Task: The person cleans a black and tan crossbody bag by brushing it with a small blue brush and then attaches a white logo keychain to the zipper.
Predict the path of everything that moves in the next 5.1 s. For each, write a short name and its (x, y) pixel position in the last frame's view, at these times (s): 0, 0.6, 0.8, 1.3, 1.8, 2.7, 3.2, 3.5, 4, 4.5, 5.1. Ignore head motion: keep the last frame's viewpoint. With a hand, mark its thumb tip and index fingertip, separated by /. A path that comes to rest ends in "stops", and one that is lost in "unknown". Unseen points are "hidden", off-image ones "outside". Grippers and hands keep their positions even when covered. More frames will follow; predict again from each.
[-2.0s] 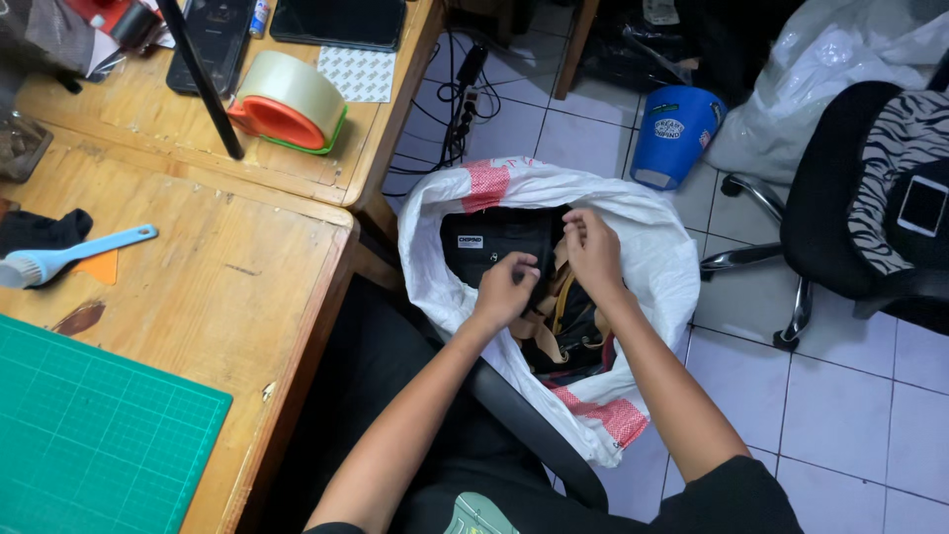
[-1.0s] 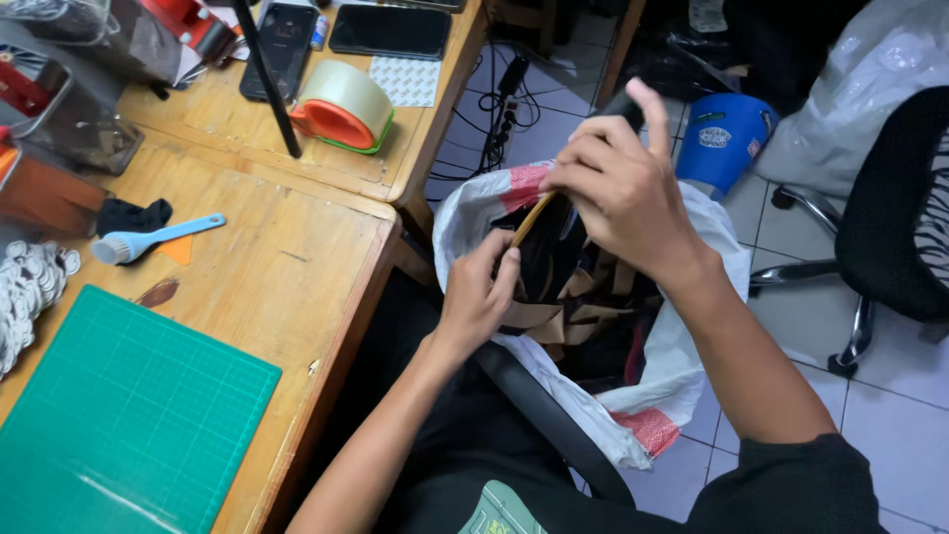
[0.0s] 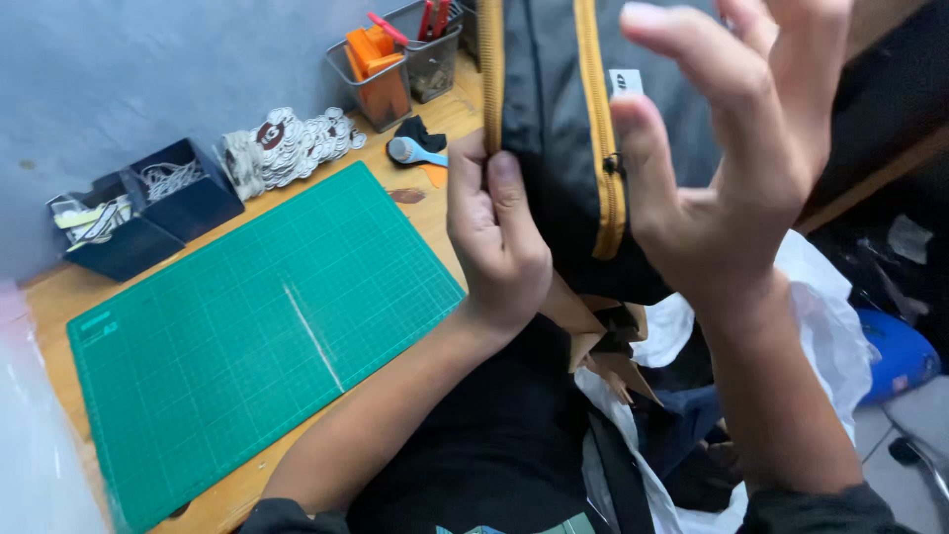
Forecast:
black crossbody bag with tan zippers: (593, 148) (390, 184) (393, 182) (420, 194) (410, 182) (391, 156) (394, 289) (367, 275) (202, 277) (283, 333) (248, 339)
tan strap with black buckle: (615, 349) (495, 310) (486, 305) (501, 299) (500, 291) (569, 345) (557, 420) (557, 420) hidden hidden hidden
left hand: (500, 163)/(516, 142) (296, 150)/(323, 147) (300, 145)/(326, 137) (348, 161)/(371, 167) (335, 143)/(347, 153) (311, 118)/(310, 114) (421, 208)/(444, 198) (303, 180)/(338, 167) (94, 185)/(94, 179) (212, 296)/(187, 288) (159, 294)/(141, 300)
right hand: (624, 84)/(641, 24) (498, 345)/(528, 313) (503, 314)/(504, 277) (513, 275)/(523, 278) (524, 282)/(544, 286) (705, 306)/(643, 295) (597, 282)/(612, 309) (499, 201)/(483, 188) (301, 199)/(290, 140) (316, 213)/(368, 219) (300, 217)/(281, 198)

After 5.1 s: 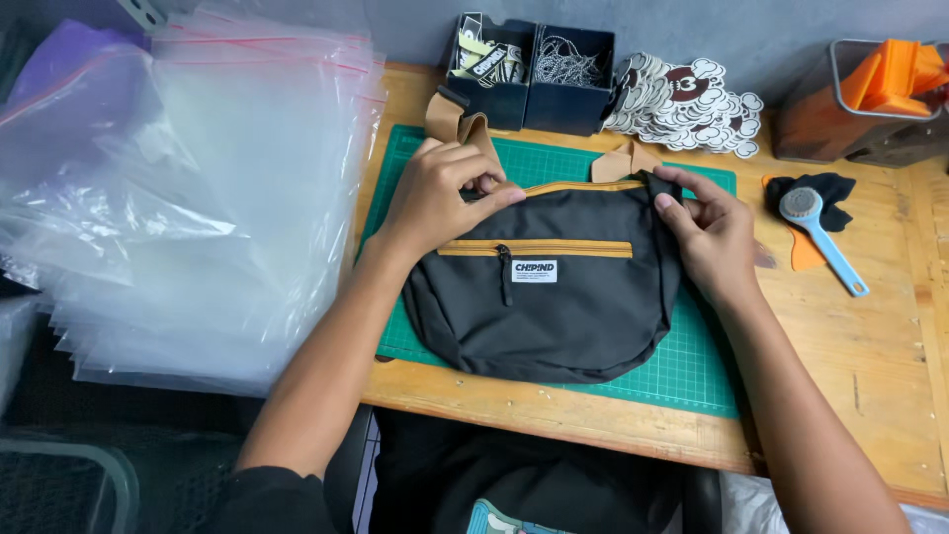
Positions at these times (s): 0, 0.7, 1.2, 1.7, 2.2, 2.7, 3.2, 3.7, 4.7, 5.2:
black crossbody bag with tan zippers: (541, 282) (557, 280) (563, 278) (564, 275) (568, 273) (559, 274) (558, 281) (569, 279) stops
small blue brush: (820, 237) (820, 237) (820, 237) (807, 220) (798, 172) (501, 215) (556, 219) (521, 160) (509, 318) (521, 228)
left hand: (522, 193)/(502, 184) (479, 192)/(459, 171) (482, 164)/(465, 161) (468, 157)/(469, 160) (468, 163)/(437, 145) (464, 166)/(453, 151) (463, 179)/(459, 172) (454, 213)/(489, 150) (465, 200)/(489, 127) (464, 269)/(431, 272)
right hand: (662, 200)/(661, 167) (678, 224)/(702, 201) (670, 218)/(687, 212) (790, 246)/(810, 233) (813, 191)/(811, 161) (508, 218)/(492, 205) (572, 223)/(549, 211) (547, 170)/(519, 161) (519, 307)/(504, 314) (530, 230)/(517, 218)

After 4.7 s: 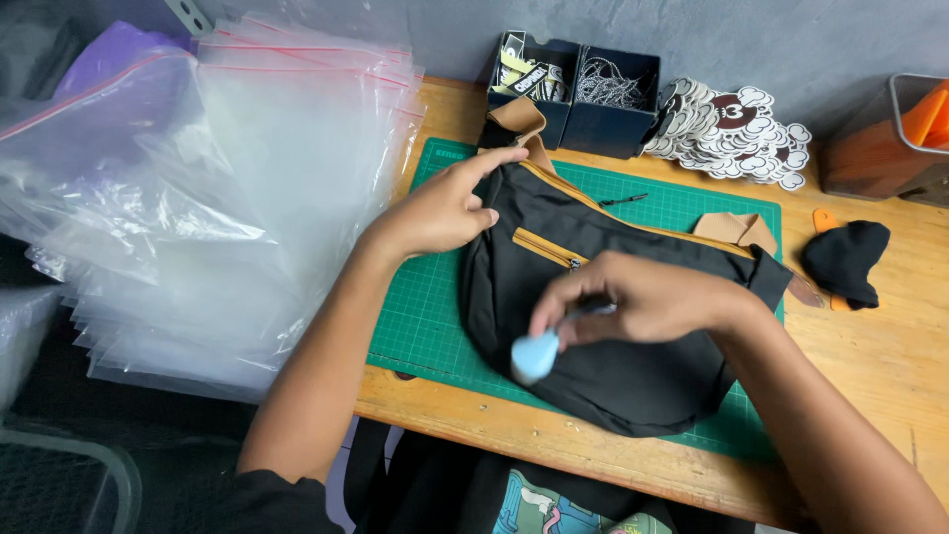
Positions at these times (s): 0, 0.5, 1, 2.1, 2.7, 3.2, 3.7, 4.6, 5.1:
small blue brush: (546, 346) (559, 251) (566, 238) (532, 214) (549, 356) (586, 170) (516, 246) (582, 186) (579, 190)
left hand: (501, 218)/(530, 146) (495, 289)/(461, 291) (459, 289)/(457, 289) (484, 318)/(474, 317) (478, 296)/(475, 295) (478, 302)/(483, 294) (481, 305)/(488, 297) (488, 303)/(465, 309) (493, 210)/(492, 213)
right hand: (557, 334)/(540, 341) (567, 253)/(554, 240) (578, 239)/(560, 226) (547, 221)/(531, 198) (570, 351)/(535, 342) (596, 194)/(584, 160) (531, 262)/(528, 246) (594, 202)/(595, 187) (590, 213)/(588, 199)

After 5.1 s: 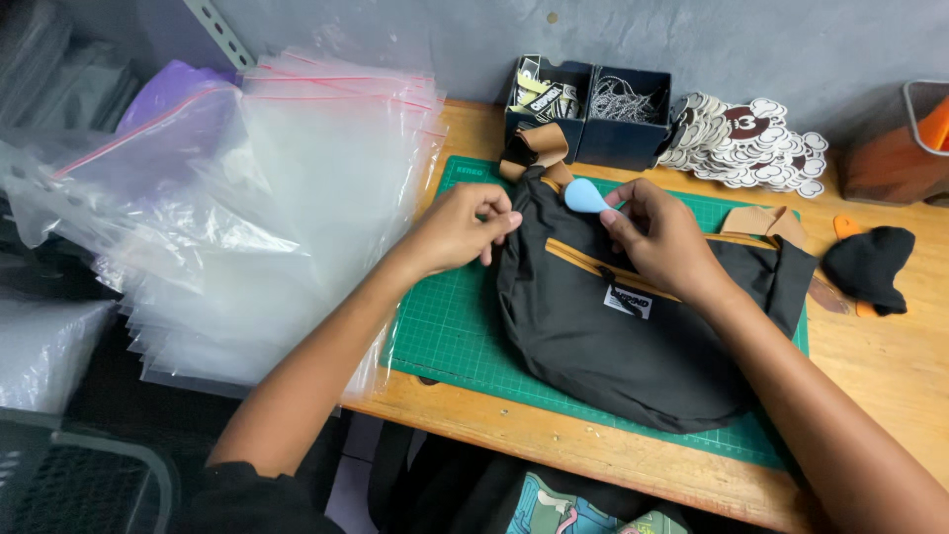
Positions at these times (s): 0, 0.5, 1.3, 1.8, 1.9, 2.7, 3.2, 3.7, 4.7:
black crossbody bag with tan zippers: (635, 311) (636, 307) (627, 320) (625, 320) (624, 319) (613, 315) (618, 315) stops
small blue brush: (595, 200) (524, 297) (617, 187) (570, 193) (565, 211) (721, 232) (648, 239) (742, 205) (558, 260)
left hand: (513, 221)/(511, 223) (516, 206)/(514, 218) (514, 216)/(506, 229) (505, 213)/(494, 223) (511, 214)/(498, 227) (496, 213)/(466, 235) (540, 252)/(538, 213) (533, 260)/(536, 214) (501, 250)/(503, 229)
right hand: (606, 222)/(604, 209) (541, 293)/(536, 295) (631, 201)/(630, 187) (589, 208)/(584, 167) (586, 218)/(580, 207) (762, 226)/(731, 224) (668, 244)/(659, 236) (773, 213)/(754, 204) (577, 269)/(567, 263)

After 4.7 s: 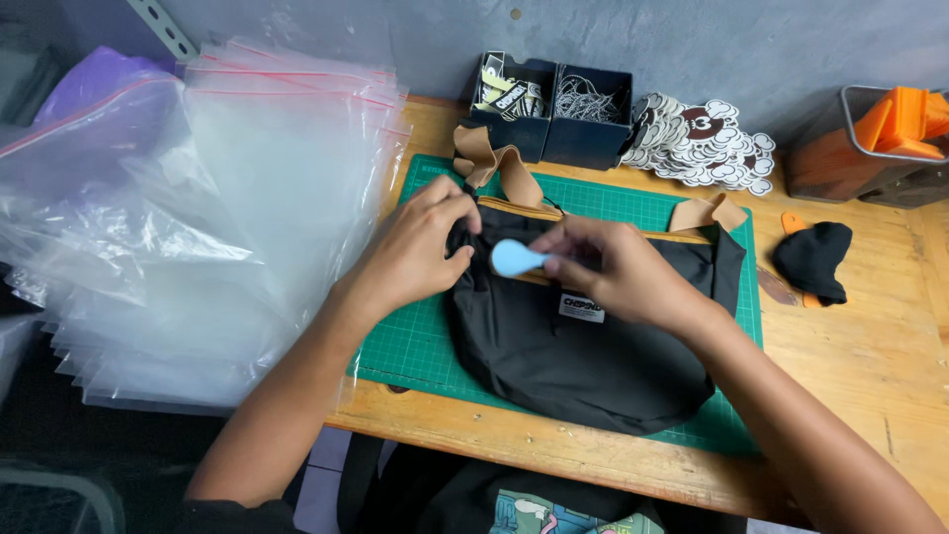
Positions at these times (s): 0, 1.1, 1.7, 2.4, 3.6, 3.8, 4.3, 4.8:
small blue brush: (528, 260) (513, 243) (522, 357) (559, 290) (542, 345) (557, 303) (538, 321) (531, 267)
left hand: (470, 250)/(471, 229) (469, 232)/(468, 236) (456, 212)/(460, 218) (495, 301)/(513, 270) (481, 314)/(473, 312) (484, 317)/(479, 312) (478, 329)/(472, 305) (475, 282)/(471, 251)
right hand: (547, 268)/(536, 263) (535, 251)/(524, 241) (538, 336)/(535, 352) (576, 281)/(560, 284) (557, 335)/(544, 330) (580, 301)/(563, 301) (556, 319)/(550, 315) (541, 266)/(539, 264)

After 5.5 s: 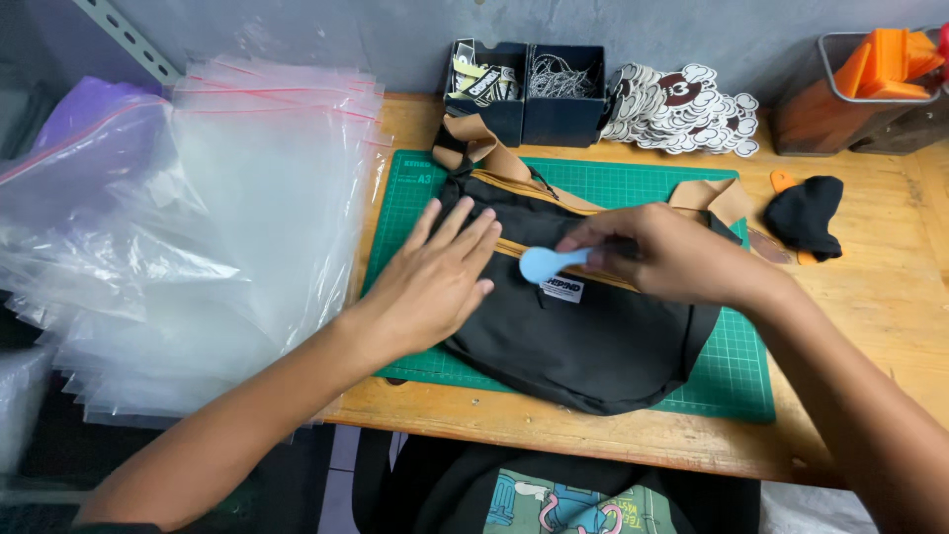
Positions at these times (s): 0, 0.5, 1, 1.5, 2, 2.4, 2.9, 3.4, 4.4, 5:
small blue brush: (555, 263) (544, 262) (617, 209) (693, 196) (670, 262) (599, 365) (619, 292) (668, 351) (691, 350) (543, 307)
left hand: (487, 285)/(494, 229) (500, 298)/(483, 230) (507, 316)/(478, 216) (526, 313)/(511, 212) (568, 300)/(573, 223) (569, 277)/(570, 218) (570, 282)/(570, 215) (575, 286)/(580, 224) (582, 310)/(581, 226) (473, 247)/(428, 232)
right hand: (585, 258)/(567, 256) (570, 259)/(559, 253) (657, 198)/(639, 196) (742, 174)/(710, 184) (718, 259)/(682, 261) (620, 352)/(614, 365) (654, 285)/(629, 290) (698, 331)/(675, 340) (726, 337)/(697, 341) (581, 295)/(563, 300)

